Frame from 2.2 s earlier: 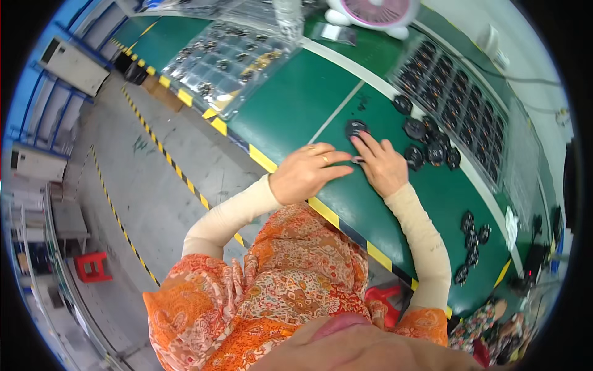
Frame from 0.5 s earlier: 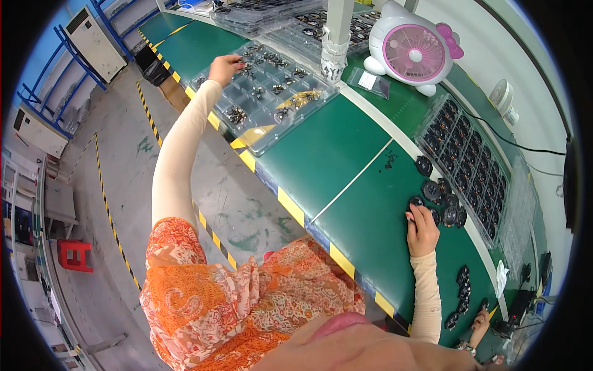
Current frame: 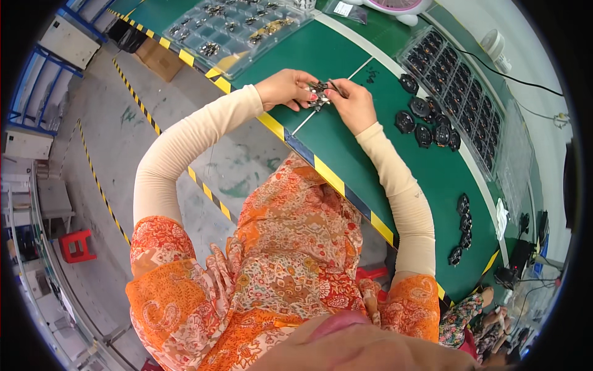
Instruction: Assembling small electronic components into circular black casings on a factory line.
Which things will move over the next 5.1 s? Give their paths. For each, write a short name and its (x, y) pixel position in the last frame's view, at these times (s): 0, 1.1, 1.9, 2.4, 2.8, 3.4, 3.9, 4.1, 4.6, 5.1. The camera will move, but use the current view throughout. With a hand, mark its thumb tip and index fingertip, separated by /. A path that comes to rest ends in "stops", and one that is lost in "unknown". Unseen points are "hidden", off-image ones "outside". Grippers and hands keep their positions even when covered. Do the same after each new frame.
metal tweezers: (335, 89) (317, 96) (342, 115) (337, 133) (325, 105) (344, 108) (362, 126) (368, 133) (370, 136) (375, 142)
small black flex circuit with gold tabs: hidden hidden hidden hidden hidden (329, 116) (359, 120) (359, 130) (362, 131) (367, 145)
small black flex circuit with gold tabs: hidden hidden hidden hidden hidden hidden (350, 129) (350, 131) (351, 123) (352, 147)
small black flex circuit with gold tabs: hidden hidden (327, 115) (331, 129) (341, 143) (341, 143) (341, 143) (343, 141) hidden hidden
bunch of black flex circuits: (318, 95) (312, 101) (306, 101) (299, 96) (294, 94) stops
left hand: (312, 96)/(318, 88) (302, 109)/(306, 98) (312, 119)/(314, 105) (308, 119)/(314, 111) (311, 141)/(315, 128) (308, 137)/(313, 126) (303, 129)/(317, 121) (333, 162)/(343, 148) (347, 159)/(352, 139) (340, 163)/(347, 146)
right hand: (325, 94)/(328, 80) (325, 96)/(313, 85) (338, 120)/(342, 113) (339, 135)/(338, 127) (330, 114)/(319, 107) (333, 117)/(341, 114) (366, 116)/(361, 109) (369, 136)/(361, 124) (375, 137)/(366, 127) (379, 143)/(375, 139)

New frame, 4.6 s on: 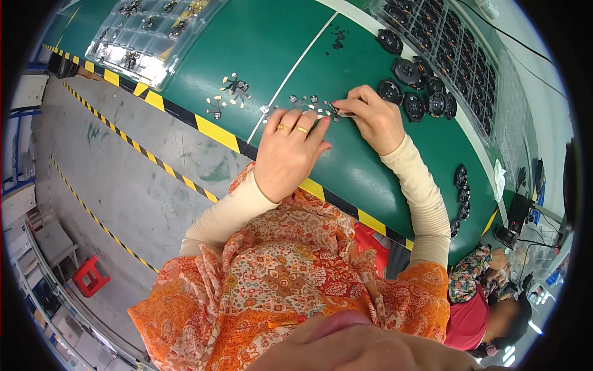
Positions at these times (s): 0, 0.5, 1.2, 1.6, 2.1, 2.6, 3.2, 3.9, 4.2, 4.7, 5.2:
metal tweezers: (345, 113) (352, 120) (412, 123) (374, 113) (364, 83) (371, 102) (377, 109) (354, 136) (350, 142) stops
small black flex circuit with gold tabs: (334, 112) (342, 129) (346, 130) (346, 130) (339, 128) (333, 127) stops
small black flex circuit with gold tabs: (318, 105) (318, 140) stops
left hand: (320, 149)/(322, 126) (311, 158)/(317, 139) (273, 122)/(270, 105) (309, 165)/(312, 144) (341, 160)/(343, 129) (329, 158)/(333, 135) (329, 159)/(335, 135) (327, 155)/(330, 134) stops
right hand: (352, 112)/(338, 103) (357, 120)/(351, 116) (418, 109)/(389, 96) (378, 113)/(365, 101) (356, 85)/(351, 69) (365, 105)/(358, 90) (372, 111)/(365, 97) (370, 152)/(361, 142) (363, 163)/(355, 153) (365, 162)/(357, 151) (369, 159)/(359, 151)

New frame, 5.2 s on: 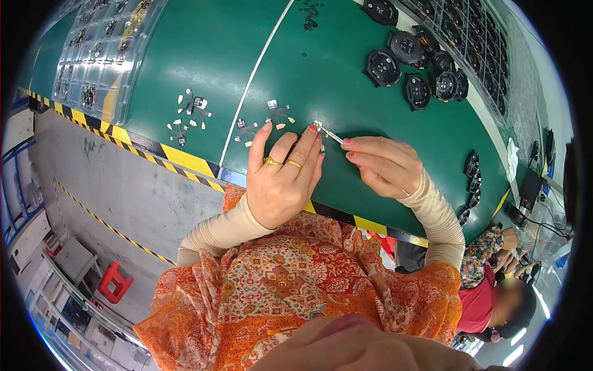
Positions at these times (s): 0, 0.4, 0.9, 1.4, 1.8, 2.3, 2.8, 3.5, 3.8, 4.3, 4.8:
metal tweezers: (344, 143) (364, 88) (327, 98) (311, 119) (314, 118) (331, 125) (340, 119) (340, 121) (341, 123) (341, 126) (324, 121)
left hand: (311, 158)/(314, 139) (302, 154)/(306, 133) (285, 140)/(283, 119) (283, 140)/(285, 120) (284, 142)/(284, 123) (281, 136)/(284, 119) (277, 134)/(281, 120) (277, 134)/(281, 120) (275, 137)/(281, 120) stops
right hand: (365, 159)/(351, 155) (360, 94)/(347, 80) (347, 111)/(332, 96) (333, 142)/(316, 133) (336, 138)/(321, 127) (339, 129)/(321, 122) (336, 125)/(320, 117) (338, 121)/(320, 117) (338, 122)/(319, 118) (339, 127)/(321, 120) (334, 137)/(316, 128)

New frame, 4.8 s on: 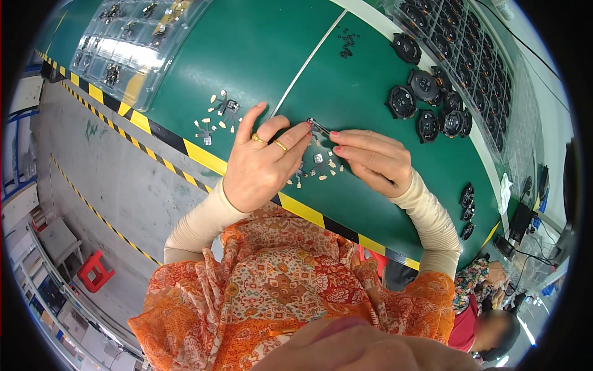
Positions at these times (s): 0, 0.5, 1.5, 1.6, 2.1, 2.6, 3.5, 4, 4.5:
metal tweezers: (345, 143) (357, 153) (338, 139) (337, 139) (357, 149) (360, 146) (379, 112) (360, 149) (363, 154)
right hand: (351, 158)/(338, 149) (357, 150)/(344, 143) (351, 162)/(338, 150) (350, 162)/(338, 151) (354, 153)/(342, 146) (353, 148)/(342, 138) (373, 111)/(366, 93) (354, 153)/(347, 139) (361, 152)/(351, 141)

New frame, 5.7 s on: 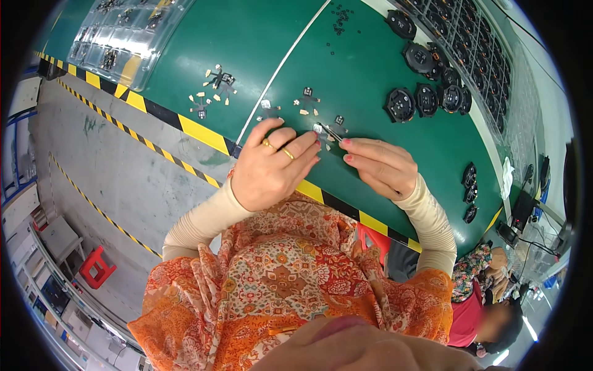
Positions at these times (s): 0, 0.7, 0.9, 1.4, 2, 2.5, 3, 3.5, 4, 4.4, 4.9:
metal tweezers: (344, 142) (348, 149) (347, 151) (360, 156) (377, 93) (313, 116) (320, 130) (330, 130) (371, 87) (367, 86) (331, 155)
small black flex circuit with gold tabs: (297, 150) (297, 150) (297, 150) (297, 150) (297, 150) (297, 150) (297, 150) (297, 150) (297, 150) (297, 150) (299, 136)
small black flex circuit with gold tabs: (267, 109) (267, 109) (267, 109) (267, 109) (267, 108) (283, 110) (285, 108) (284, 108) (280, 108) stops
left hand: (307, 160)/(318, 144) (306, 156)/(314, 144) (306, 156)/(314, 144) (306, 155)/(314, 144) (268, 135)/(274, 118) (278, 133)/(287, 117) (276, 136)/(283, 120) (283, 135)/(288, 117) (279, 135)/(285, 118) (279, 133)/(285, 120) (295, 163)/(302, 145)
right hand: (360, 163)/(349, 153) (360, 166)/(349, 157) (364, 165)/(351, 158) (360, 162)/(352, 153) (371, 91)/(362, 73) (334, 142)/(317, 126) (329, 146)/(312, 133) (334, 139)/(317, 127) (365, 87)/(356, 69) (361, 89)/(350, 72) (345, 176)/(332, 166)

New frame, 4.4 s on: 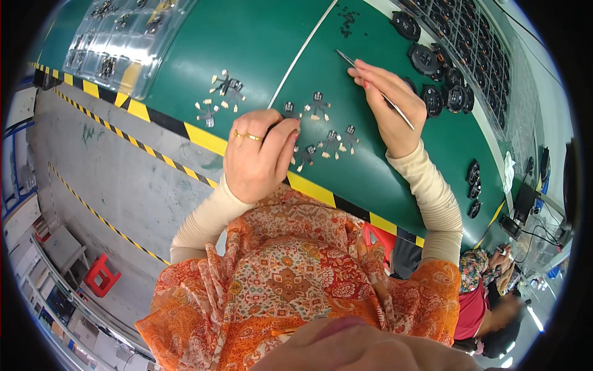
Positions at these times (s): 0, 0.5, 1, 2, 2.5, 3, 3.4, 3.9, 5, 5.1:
metal tweezers: (375, 87) (341, 157) (331, 155) (347, 161) (370, 150) (372, 161) (372, 162) (372, 167) (416, 141) (446, 158)
round black casing: (407, 90) (407, 90) (407, 90) (407, 90) (407, 90) (407, 90) (407, 90) (407, 90) (407, 90) (411, 103)
small black flex circuit with gold tabs: (308, 155) (308, 139) (307, 140) (307, 138) (308, 137) hidden hidden hidden hidden hidden
left hand: (288, 136)/(294, 124) (304, 165)/(311, 148) (303, 165)/(312, 148) (298, 162)/(307, 146) (302, 161)/(310, 145) (318, 150)/(329, 139) (315, 153)/(325, 141) unknown
right hand: (369, 90)/(358, 74) (355, 177)/(343, 168) (345, 177)/(333, 166) (349, 167)/(339, 160) (366, 152)/(354, 145) (366, 157)/(357, 149) (366, 160)/(358, 150) (369, 162)/(357, 154) (414, 161)/(413, 148) (438, 156)/(439, 141)

